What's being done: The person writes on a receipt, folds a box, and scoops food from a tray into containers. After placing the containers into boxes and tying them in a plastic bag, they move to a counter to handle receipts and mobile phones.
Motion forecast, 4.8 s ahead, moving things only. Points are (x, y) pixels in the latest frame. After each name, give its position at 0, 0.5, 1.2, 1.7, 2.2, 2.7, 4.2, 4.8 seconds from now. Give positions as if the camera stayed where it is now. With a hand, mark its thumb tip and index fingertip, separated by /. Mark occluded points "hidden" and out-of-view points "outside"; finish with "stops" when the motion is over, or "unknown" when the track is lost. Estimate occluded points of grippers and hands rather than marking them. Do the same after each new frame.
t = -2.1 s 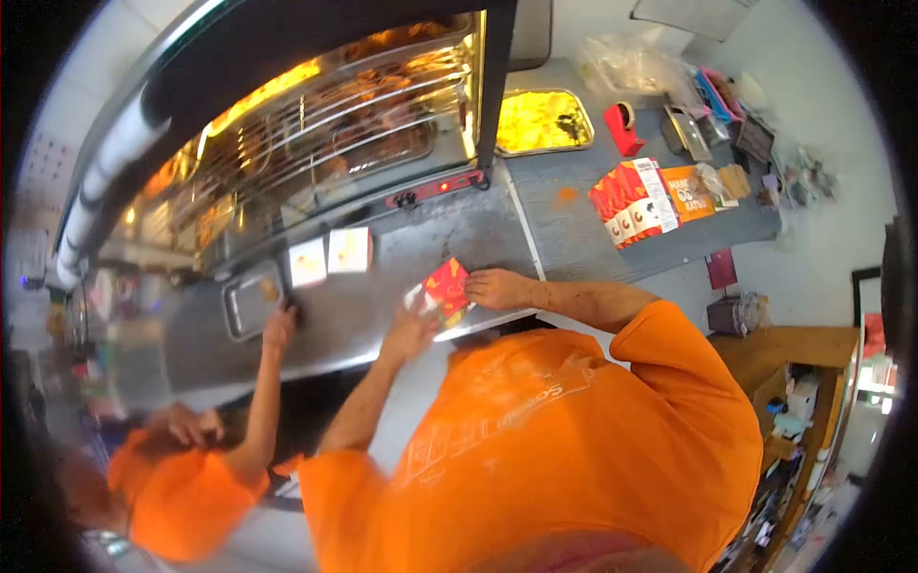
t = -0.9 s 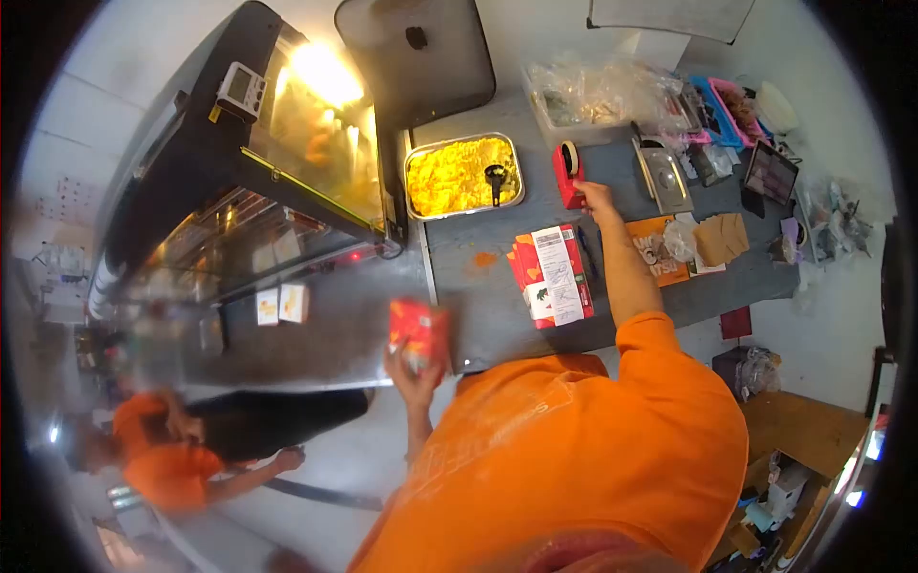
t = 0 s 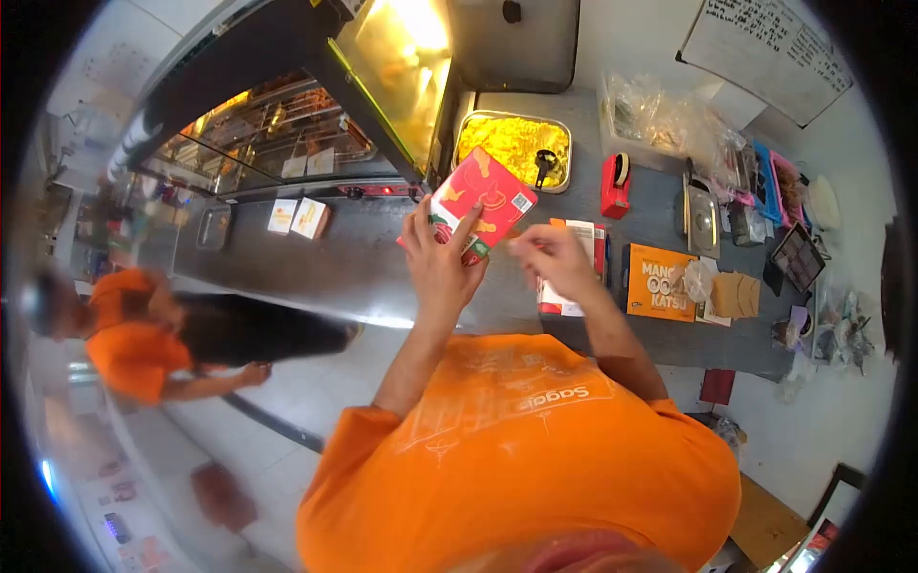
red food box: (473, 205) (473, 278) (480, 299) hidden hidden hidden hidden hidden
red food box with receipt: (574, 268) (574, 264) (560, 259) (492, 299) (521, 284) stops
red food box: hidden hidden hidden (566, 268) (566, 307) stops
small white box with yellow lettering: (310, 218) (310, 218) (310, 218) (310, 218) (310, 218) (310, 218) (563, 291) (573, 292)
small white box with yellow lettering: (283, 215) (283, 215) (283, 215) (283, 215) (283, 215) (283, 215) (439, 236) (465, 252)
left hand: (477, 253)/(479, 210) (485, 299)/(455, 264) (542, 271)/(526, 244) (478, 303)/(471, 288) (516, 287)/(503, 264) (342, 236)/(337, 238) (427, 233)/(436, 222) (464, 244)/(478, 244)
right hand: (515, 241)/(516, 253) (543, 264)/(559, 251) (569, 256)/(571, 245) (575, 258)/(588, 253) (571, 307)/(566, 304) (544, 262)/(567, 249) (564, 279)/(588, 285) (625, 200)/(621, 201)

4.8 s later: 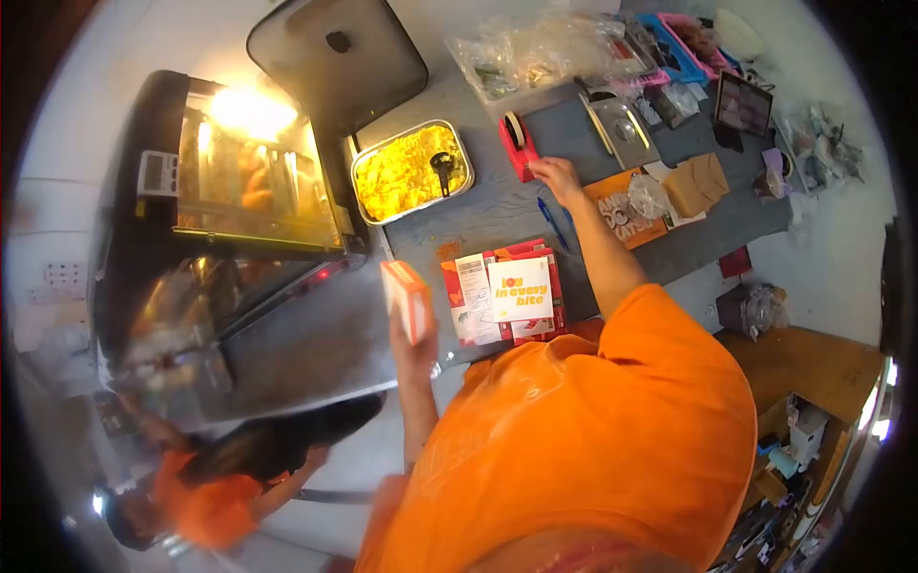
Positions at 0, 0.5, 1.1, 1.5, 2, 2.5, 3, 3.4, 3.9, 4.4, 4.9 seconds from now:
small white box with yellow lettering: (521, 289) (521, 289) (521, 289) (514, 297) (538, 244) (446, 288) (416, 292) (393, 300) (433, 317) (477, 300) (475, 299)
small white box with yellow lettering: (407, 301) (411, 272) (448, 312) (443, 301) (478, 300) (483, 300) (483, 300) (483, 300) (498, 298) (548, 276) (537, 285)
left hand: (396, 303)/(409, 293) (381, 283)/(402, 269) (422, 329)/(455, 334) (418, 331)/(451, 330) (469, 297)/(421, 269) (439, 299)/(421, 279) (396, 304)/(409, 288) (373, 320)/(384, 300) (405, 342)/(434, 318) (442, 289)/(422, 276) (440, 288)/(467, 279)
right hand: (532, 159)/(530, 161) (476, 221)/(477, 224) (425, 365)/(451, 350) (492, 298)/(520, 283) (547, 290)/(531, 222) (522, 153)/(525, 158) (544, 172)/(550, 173) (408, 338)/(421, 335) (459, 335)/(468, 308) (551, 280)/(561, 251) (564, 273)/(533, 275)

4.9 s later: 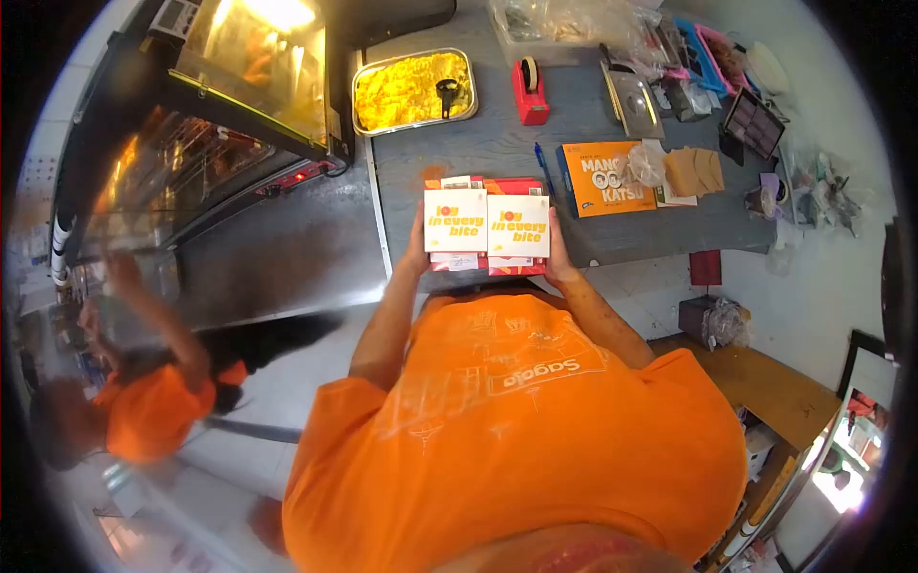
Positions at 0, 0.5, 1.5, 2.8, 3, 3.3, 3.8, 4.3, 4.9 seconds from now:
red food box with receipt: (455, 223) (452, 244) stops
clear plastic carrier bag: hidden hidden hidden (839, 181) (837, 217) (832, 228) (785, 261) (709, 411) (519, 462)
left hand: (421, 202)/(449, 202) (420, 224)/(434, 212) (603, 163)/(599, 162) (815, 223)/(806, 206) (833, 204)/(829, 192) (836, 229)/(816, 198) (763, 330)/(742, 348) (692, 438)/(690, 434) (514, 464)/(513, 460)
right hand: (554, 209)/(520, 208) (544, 205)/(516, 203) (732, 241)/(724, 237) (841, 185)/(841, 180) (838, 234)/(839, 227) (842, 281)/(832, 266) (790, 257)/(781, 247) (711, 378)/(699, 381) (511, 462)/(510, 446)

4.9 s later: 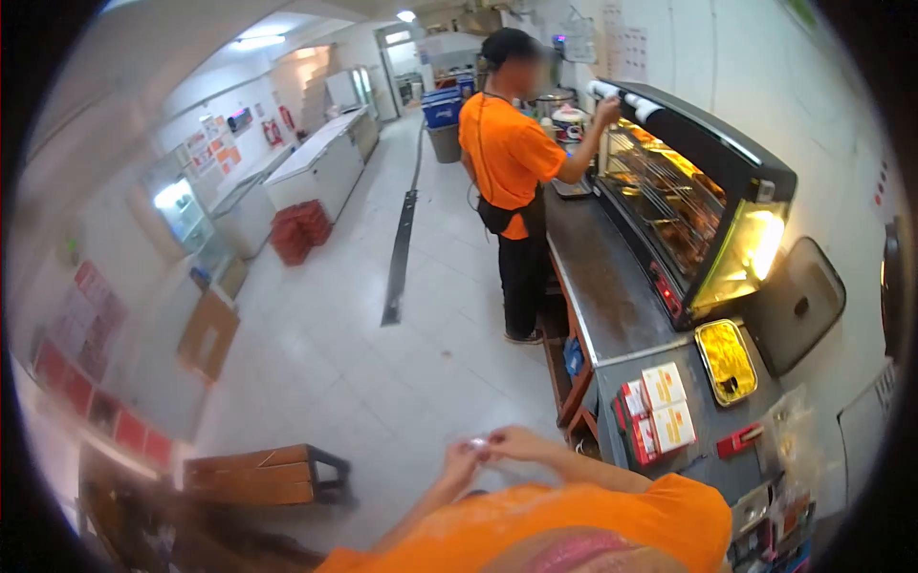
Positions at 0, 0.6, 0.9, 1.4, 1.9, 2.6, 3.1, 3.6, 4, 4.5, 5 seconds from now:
red food box with receipt: (643, 398) (643, 398) (643, 398) (643, 398) (643, 398) (643, 398) (643, 398) (643, 398) (643, 398) (649, 403) (663, 354)
red food box: (654, 434) (654, 434) (654, 434) (654, 434) (654, 434) (654, 434) (654, 434) (654, 434) (654, 434) (663, 441) (682, 397)
small white box with yellow lettering: (663, 385) (663, 385) (663, 385) (663, 385) (663, 385) (663, 385) (663, 385) (663, 385) (663, 385) (654, 403) (668, 353)
small white box with yellow lettering: (673, 425) (673, 425) (673, 425) (673, 425) (673, 425) (673, 425) (673, 425) (673, 425) (673, 425) (666, 442) (684, 403)
clear plastic carrier bag: (480, 453) (436, 361) (471, 364) (530, 331) (491, 363) (538, 326) (614, 338) (619, 348) (629, 326) (626, 319) (626, 319)
left hand: (486, 445)/(486, 446) (392, 328)/(389, 334) (423, 354)/(424, 354) (460, 344)/(463, 343) (430, 313)/(441, 319) (494, 243)/(501, 243) (604, 275)/(600, 288) (608, 313)/(623, 317) (637, 316)/(632, 334) (668, 366)/(667, 396) (676, 314)/(679, 345)
right hand: (486, 443)/(493, 447) (455, 334)/(458, 293) (505, 349)/(509, 334) (535, 381)/(537, 379) (506, 409)/(507, 417) (591, 357)/(601, 345) (620, 331)/(633, 319) (615, 341)/(637, 325) (701, 435)/(700, 449) (688, 459)/(674, 448) (710, 409)/(693, 405)

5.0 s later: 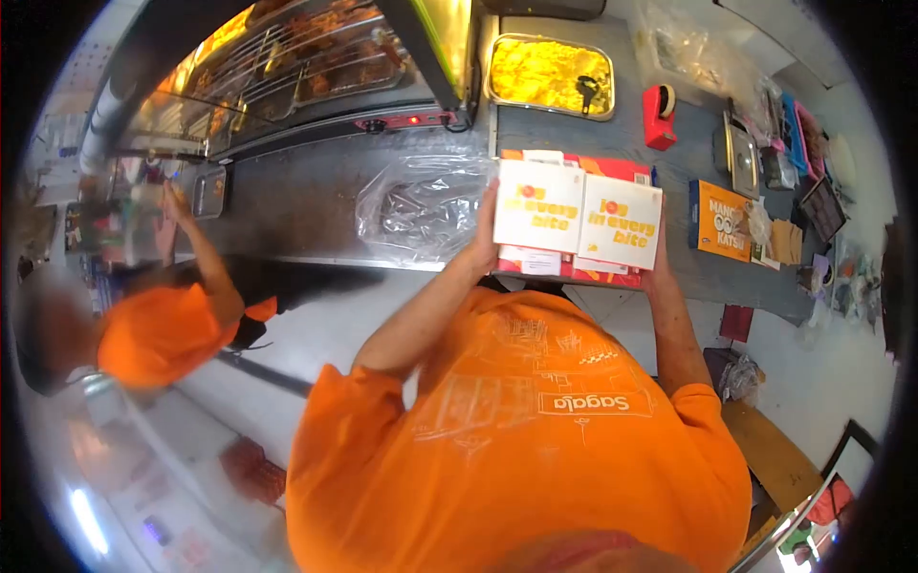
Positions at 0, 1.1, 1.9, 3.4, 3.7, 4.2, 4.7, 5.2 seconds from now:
red food box with receipt: (536, 215) (401, 216) (395, 212) (368, 194) (506, 192) (614, 216) (591, 228) (588, 238)
red food box: (615, 225) (469, 210) (461, 196) (451, 184) (578, 214) (659, 235) (643, 255) (640, 256)
small white box with yellow lettering: (539, 206) (402, 214) (395, 209) (363, 206) (500, 203) (626, 230) (621, 185) (609, 206)
small white box with yellow lettering: (621, 222) (473, 211) (462, 190) (442, 172) (583, 204) (673, 230) (669, 236) (657, 227)
clear plastic carrier bag: (423, 208) (441, 213) (432, 210) (417, 189) (553, 202) (645, 225) (625, 219) (618, 230)
left hand: (496, 180)/(537, 182) (373, 177)/(374, 184) (335, 238)/(343, 244) (185, 236)/(236, 194) (316, 130)/(409, 103) (614, 211)/(613, 185) (595, 238)/(602, 204) (590, 240)/(604, 205)
right hand: (660, 203)/(622, 199) (490, 158)/(496, 161) (501, 193)/(502, 196) (558, 150)/(555, 165) (728, 186)/(715, 181) (747, 224)/(757, 218) (652, 224)/(623, 162) (668, 259)/(681, 188)

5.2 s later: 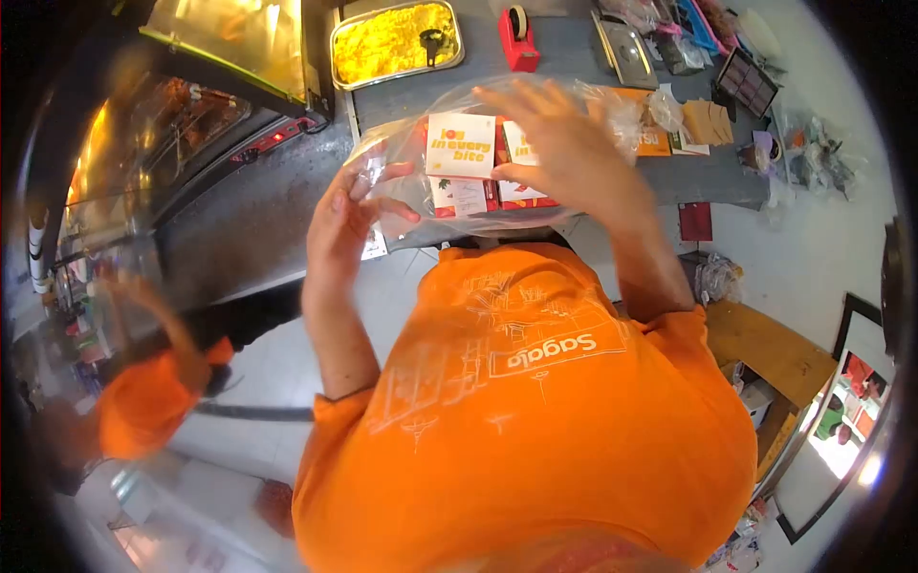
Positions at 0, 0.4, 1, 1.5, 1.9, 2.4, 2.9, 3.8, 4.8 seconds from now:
red food box: (526, 183) (517, 166) stops
plastic packet of white sheets: hidden hidden (692, 53) (714, 20) (694, 49) (649, 92) (636, 101) (653, 87) (705, 114)
left hand: (339, 192)/(388, 148) (309, 130)/(306, 122) (719, 59)/(699, 65) (705, 47)/(690, 40) (698, 47)/(684, 35) (632, 96)/(629, 83) (611, 108)/(607, 95) (607, 101)/(607, 91) (694, 125)/(696, 97)
right hand: (508, 173)/(484, 91) (755, 82)/(756, 59) (690, 50)/(691, 48) (736, 30)/(729, 21) (737, 52)/(736, 49) (725, 52)/(718, 44) (676, 86)/(668, 84) (698, 85)/(694, 80) (703, 95)/(697, 81)

